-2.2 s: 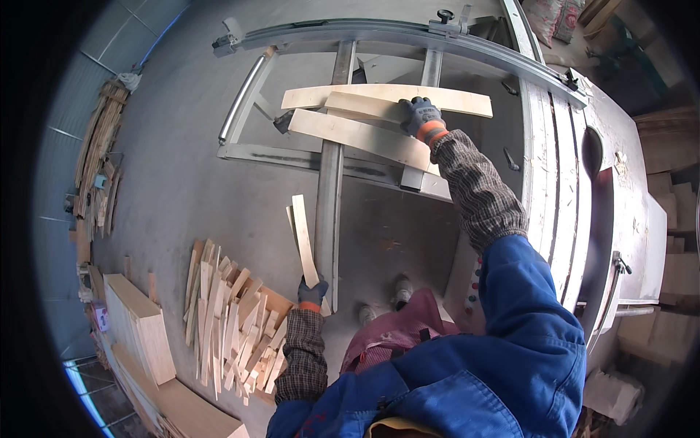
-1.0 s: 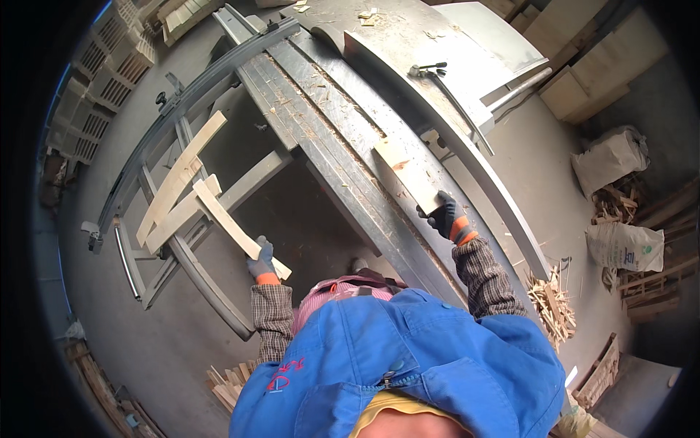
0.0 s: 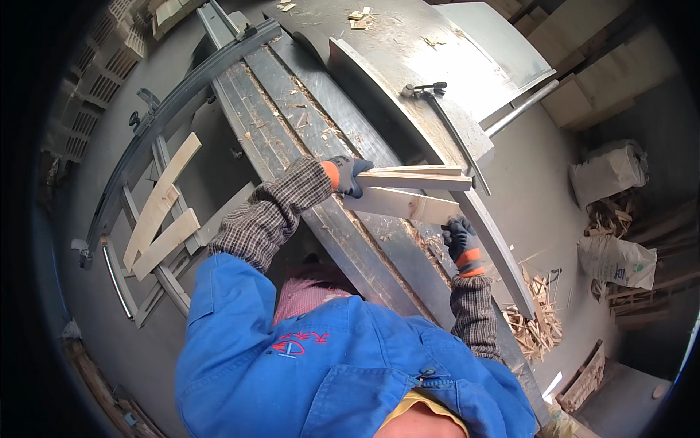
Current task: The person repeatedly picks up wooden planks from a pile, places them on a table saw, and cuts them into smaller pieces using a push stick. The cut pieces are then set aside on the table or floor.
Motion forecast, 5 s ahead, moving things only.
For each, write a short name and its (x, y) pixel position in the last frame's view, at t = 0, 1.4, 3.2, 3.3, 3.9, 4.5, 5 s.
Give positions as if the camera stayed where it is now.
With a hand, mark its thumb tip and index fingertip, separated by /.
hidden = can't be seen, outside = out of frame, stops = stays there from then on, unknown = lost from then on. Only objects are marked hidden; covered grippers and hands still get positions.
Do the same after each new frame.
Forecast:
short wide plank with a knot: (402, 205) (359, 92) stops
pale wooden push stick: (413, 182) (389, 86) (337, 139) (350, 144) (328, 174) (326, 114) (329, 103)
pinkish wooden push stick: (416, 171) (384, 73) (359, 185) (366, 195) (403, 165) (395, 136) (400, 130)
left hand: (357, 193)/(368, 175) (388, 129)/(375, 118) (361, 160)/(362, 159) (370, 168)/(371, 167) (328, 199)/(326, 188) (317, 136)/(316, 124) (318, 129)/(313, 111)
right hand: (451, 219)/(452, 221) (389, 137)/(387, 131) (363, 180)/(359, 187) (369, 212)/(364, 202) (402, 204)/(402, 193) (414, 164)/(416, 152) (416, 153)/(417, 142)

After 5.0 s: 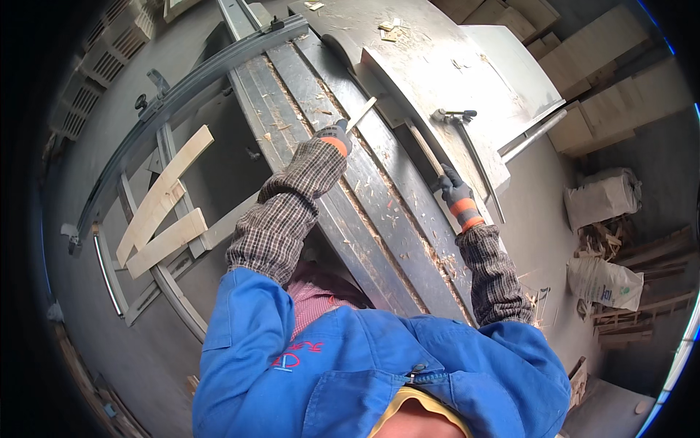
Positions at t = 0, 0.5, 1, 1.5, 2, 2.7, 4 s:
short wide plank with a knot: (387, 104) (376, 92) (370, 83) (364, 77) (354, 72) (360, 62) (340, 45)
pale wooden push stick: (360, 115) (352, 103) (345, 93) (345, 95) (339, 101) (342, 94) (310, 64)
pinkish wooden push stick: (427, 151) (411, 136) (401, 124) (395, 118) (383, 109) (386, 103) (384, 103)
left hand: (346, 141)/(341, 121) (341, 134)/(336, 114) (334, 125)/(330, 107) (331, 124)/(331, 107) (322, 128)/(317, 113) (322, 117)/(323, 102) (301, 74)/(304, 77)
right hand: (441, 176)/(441, 165) (424, 159)/(426, 148) (413, 144)/(417, 135) (405, 139)/(412, 132) (394, 128)/(399, 121) stops

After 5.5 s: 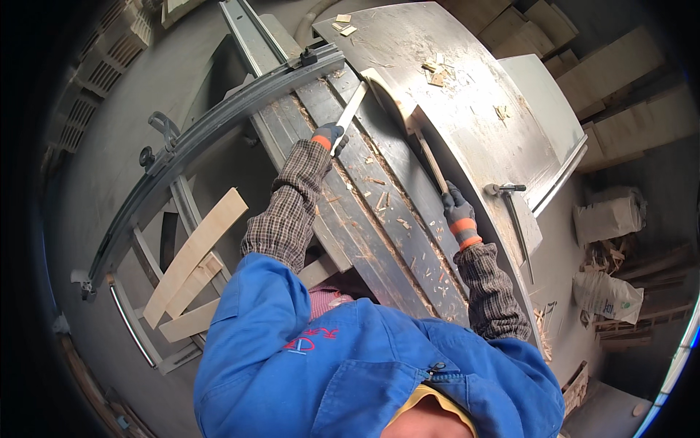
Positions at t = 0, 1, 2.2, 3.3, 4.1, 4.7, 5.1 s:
short wide plank with a knot: (389, 99) (386, 94) (373, 62) (311, 251) outside outside outside
pale wooden push stick: (350, 111) (380, 199) (367, 202) (288, 333) outside outside (265, 420)
pinkish wooden push stick: (432, 164) (391, 206) (327, 224) (283, 349) outside outside outside
left hand: (342, 128)/(344, 123) (377, 223)/(377, 226) (346, 246)/(348, 249) (315, 355)/(312, 347) outside outside (302, 432)/(295, 427)
right hand: (445, 195)/(448, 183) (397, 255)/(401, 240) (356, 71)/(372, 60) (316, 271)/(300, 253) outside outside outside

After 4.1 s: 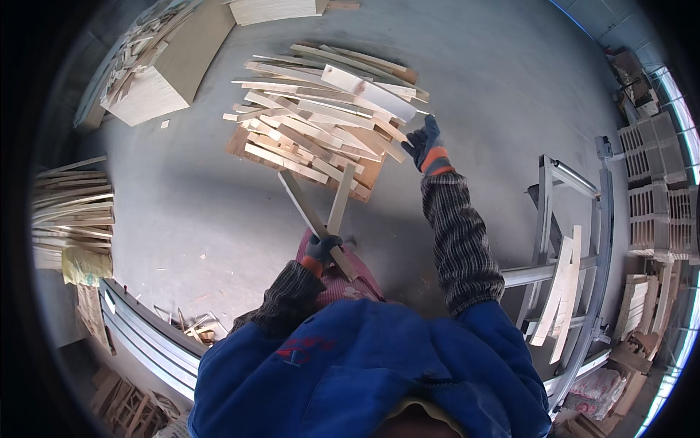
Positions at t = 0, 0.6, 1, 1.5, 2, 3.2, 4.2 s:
short wide plank with a knot: (369, 93) (334, 118) (334, 118) hidden hidden hidden hidden
medium-length pale plank: (552, 293) (552, 293) (552, 293) (552, 293) (556, 293) outside outside
pale wooden push stick: (341, 199) (378, 195) (480, 249) (498, 245) (496, 260) (500, 247) outside
pinkish wooden push stick: (314, 221) (343, 195) (462, 237) (551, 343) (559, 338) outside outside
left hand: (336, 239)/(335, 235) (363, 230)/(361, 229) (444, 272)/(441, 257) (471, 262)/(472, 255) (467, 272)/(474, 252) (471, 253)/(473, 240) outside/(448, 435)
right hand: (428, 123)/(420, 126) (358, 257)/(358, 251) (442, 294)/(445, 283) (525, 337)/(522, 339) (533, 331)/(534, 334) outside outside

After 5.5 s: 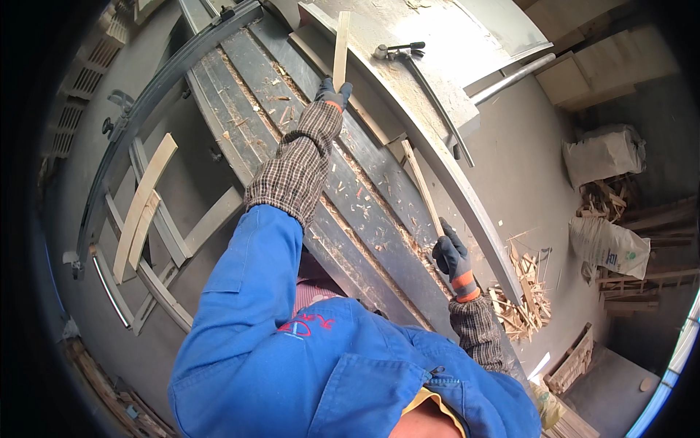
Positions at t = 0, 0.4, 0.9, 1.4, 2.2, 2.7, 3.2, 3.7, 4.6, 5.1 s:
medium-length pale plank: (341, 92) (340, 89) (338, 79) (336, 78) (326, 76) (323, 78) (321, 70) (315, 57) (283, 33) (289, 41)
pale wooden push stick: (341, 51) (342, 51) (344, 39) (356, 54) (297, 98) (303, 86) (298, 81) (286, 70) (262, 86) (258, 80)
pinkish wooden push stick: (422, 188) (413, 183) (403, 171) (405, 167) (407, 159) (405, 156) (396, 147) (386, 132) (365, 99) (371, 110)
left hand: (351, 87)/(331, 81) (352, 88)/(327, 80) (348, 78)/(325, 73) (355, 93)/(327, 81) (286, 134)/(278, 119) (283, 118)/(282, 105) (290, 117)/(285, 109) (278, 111)/(270, 106) (246, 136)/(243, 116) (238, 132)/(239, 109)
right hand: (442, 237)/(440, 219) (426, 228)/(426, 213) (415, 213)/(419, 197) (417, 206)/(418, 192) (423, 198)/(422, 182) (422, 190)/(419, 177) (409, 180)/(409, 165) (398, 165)/(399, 151) (383, 127)/(386, 117) (388, 140)/(391, 130)

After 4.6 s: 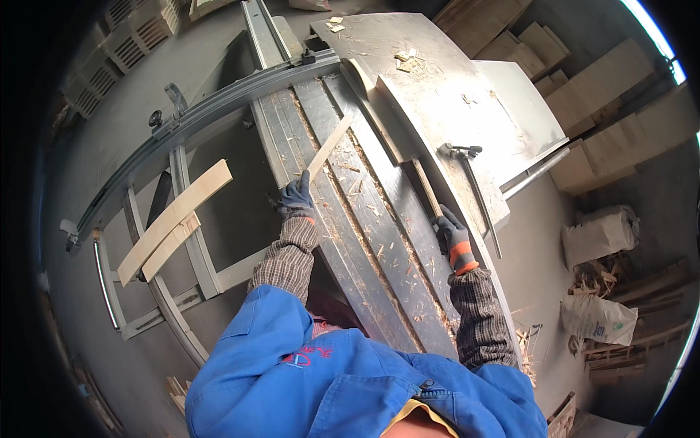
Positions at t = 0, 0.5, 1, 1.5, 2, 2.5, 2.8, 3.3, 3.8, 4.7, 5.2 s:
medium-length pale plank: (375, 109) (380, 120) (404, 160) (402, 169) (391, 151) (383, 140) (376, 133) (359, 120) (359, 120) (337, 89) (333, 118)
pale wooden push stick: (328, 148) (323, 139) (343, 143) (388, 200) (381, 181) (365, 200) (328, 223) (253, 285) (284, 256) (179, 297) (193, 248)
pinkish wooden push stick: (428, 189) (431, 200) (451, 237) (454, 248) (444, 228) (436, 209) (430, 206) (423, 189) (257, 294) (184, 332) (183, 280)
left hand: (303, 192)/(304, 172) (293, 184)/(300, 162) (319, 177)/(319, 159) (370, 216)/(368, 201) (367, 193)/(365, 179) (349, 221)/(344, 206) (308, 252)/(306, 237) (257, 325)/(248, 314) (309, 302)/(308, 301) (204, 324)/(198, 326) (211, 280)/(208, 284)
right hand: (441, 217)/(441, 207) (444, 230)/(444, 220) (463, 266)/(462, 253) (465, 273)/(463, 259) (454, 249)/(452, 236) (445, 230)/(444, 217) (438, 227)/(437, 216) (422, 213)/(425, 205) (297, 352)/(297, 329) (331, 101)/(339, 92) (317, 100)/(322, 99)

